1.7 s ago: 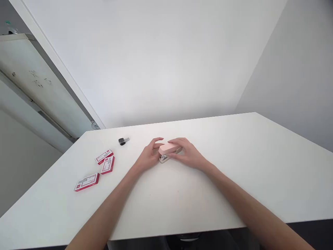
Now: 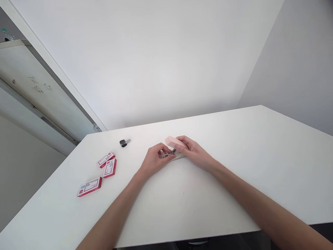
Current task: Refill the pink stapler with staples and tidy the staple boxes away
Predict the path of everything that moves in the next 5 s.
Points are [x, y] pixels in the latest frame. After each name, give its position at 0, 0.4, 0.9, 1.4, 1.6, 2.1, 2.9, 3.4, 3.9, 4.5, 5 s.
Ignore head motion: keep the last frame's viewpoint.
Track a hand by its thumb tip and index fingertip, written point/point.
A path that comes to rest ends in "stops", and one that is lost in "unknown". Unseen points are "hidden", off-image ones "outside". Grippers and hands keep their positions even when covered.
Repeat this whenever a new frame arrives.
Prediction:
pink stapler: [174, 149] [177, 150] [181, 149] stops
red and white staple box: [110, 168] [110, 168] [110, 168] [110, 168] [110, 168] [110, 168] [110, 168] [123, 156] [132, 152] [141, 148] [147, 140]
left hand: [176, 155]/[170, 155] [176, 156]/[171, 155] [174, 153]/[172, 154] [176, 156]/[172, 150] [175, 156]/[171, 150] [176, 156]/[170, 147] [141, 146]/[129, 138] [147, 148]/[142, 138] [144, 149]/[140, 138] [143, 148]/[136, 141] [143, 135]/[145, 132]
right hand: [177, 145]/[173, 144] [178, 145]/[175, 145] [194, 131]/[193, 130] [202, 133]/[205, 130] [202, 134]/[203, 132] [196, 138]/[194, 136] [198, 140]/[197, 141] stops

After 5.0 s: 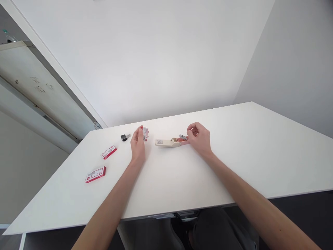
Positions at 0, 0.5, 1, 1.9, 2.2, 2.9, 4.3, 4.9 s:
red and white staple box: [145, 133] [143, 135] [143, 133] [140, 134] [138, 137] [131, 146] stops
red and white staple box: [109, 152] [109, 152] [109, 152] [109, 152] [109, 152] hidden [137, 139] [142, 140]
left hand: [141, 129]/[144, 127] [140, 131]/[147, 128] [140, 129]/[141, 128] [143, 134]/[144, 128] [133, 142]/[134, 138] [134, 142]/[125, 134] [137, 131]/[133, 132] [148, 130]/[150, 137]

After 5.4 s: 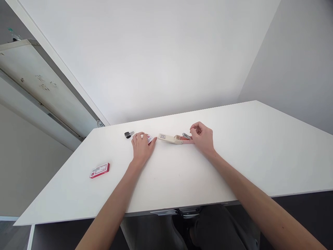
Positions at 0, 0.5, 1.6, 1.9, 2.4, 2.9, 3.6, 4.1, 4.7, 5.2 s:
red and white staple box: [148, 138] [140, 142] stops
red and white staple box: [99, 170] [99, 170] [162, 144] [162, 145] [161, 145] [164, 140] [169, 135] [166, 137] [165, 141] [164, 142]
left hand: [155, 138]/[150, 138] [135, 148]/[126, 140] [166, 143]/[161, 135] [171, 149]/[163, 136] [171, 149]/[162, 138] [165, 143]/[161, 137] [165, 142]/[163, 137] [162, 143]/[164, 138] [163, 147]/[167, 140] [163, 148]/[168, 143]
right hand: [193, 132]/[192, 132] [200, 127]/[198, 128] [184, 139]/[182, 140] [178, 143]/[173, 142] [173, 146]/[167, 146] [172, 138]/[174, 140] [177, 133]/[176, 135] [178, 136]/[174, 139] [175, 140]/[171, 142] [174, 140]/[171, 144]

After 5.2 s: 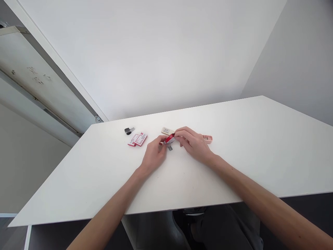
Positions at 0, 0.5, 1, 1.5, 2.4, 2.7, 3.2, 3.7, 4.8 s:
red and white staple box: [133, 140] [133, 140] [133, 140] [133, 140] [129, 144] [123, 147] [120, 146] stops
red and white staple box: [168, 139] [176, 133] [174, 134] [175, 139] [151, 138] [142, 137] [140, 137] [137, 140] [137, 140]
strip of metal staples: [170, 147] [170, 147] [170, 147] [170, 147] [170, 147] [170, 147] [176, 149] [176, 142] hidden
left hand: [166, 145]/[171, 139] [173, 143]/[174, 137] [172, 142]/[173, 140] [177, 147]/[174, 140] [154, 139]/[152, 133] [143, 139]/[140, 134] [143, 139]/[137, 131] [157, 139]/[157, 129] [162, 145]/[169, 137]
right hand: [179, 137]/[175, 141] [184, 127]/[184, 129] [182, 128]/[182, 127] [179, 133]/[172, 131] [175, 150]/[172, 147] [173, 154]/[172, 150] [174, 152]/[174, 151] [174, 143]/[173, 144] [186, 125]/[180, 125]

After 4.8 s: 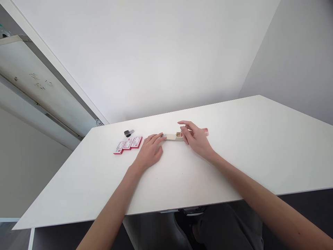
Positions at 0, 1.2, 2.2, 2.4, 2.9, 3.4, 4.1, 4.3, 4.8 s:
right hand: [182, 127]/[178, 127] [185, 129]/[183, 133] [189, 129]/[186, 131] [189, 129]/[187, 131] [190, 130]/[186, 132] [188, 130]/[185, 133] [191, 130]/[184, 132] [191, 130]/[183, 131] [189, 131]/[182, 133]

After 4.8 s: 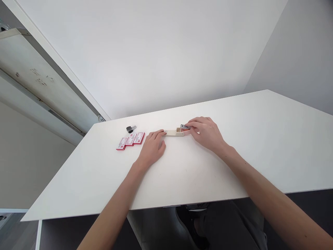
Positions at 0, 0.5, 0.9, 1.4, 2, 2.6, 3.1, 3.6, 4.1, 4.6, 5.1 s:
pink stapler: [182, 131] [182, 131] [182, 132] [189, 141] [188, 145] stops
strip of metal staples: [187, 127] [185, 127] [186, 127] [189, 135] [186, 140] [185, 139] hidden hidden hidden hidden hidden
right hand: [192, 127]/[186, 129] [190, 128]/[185, 131] [188, 128]/[185, 130] [188, 135]/[192, 142] [186, 142]/[192, 147] [187, 140]/[184, 139] [194, 139]/[190, 142] [199, 136]/[196, 142] [198, 135]/[190, 140] [197, 137]/[190, 141] [203, 136]/[197, 142]

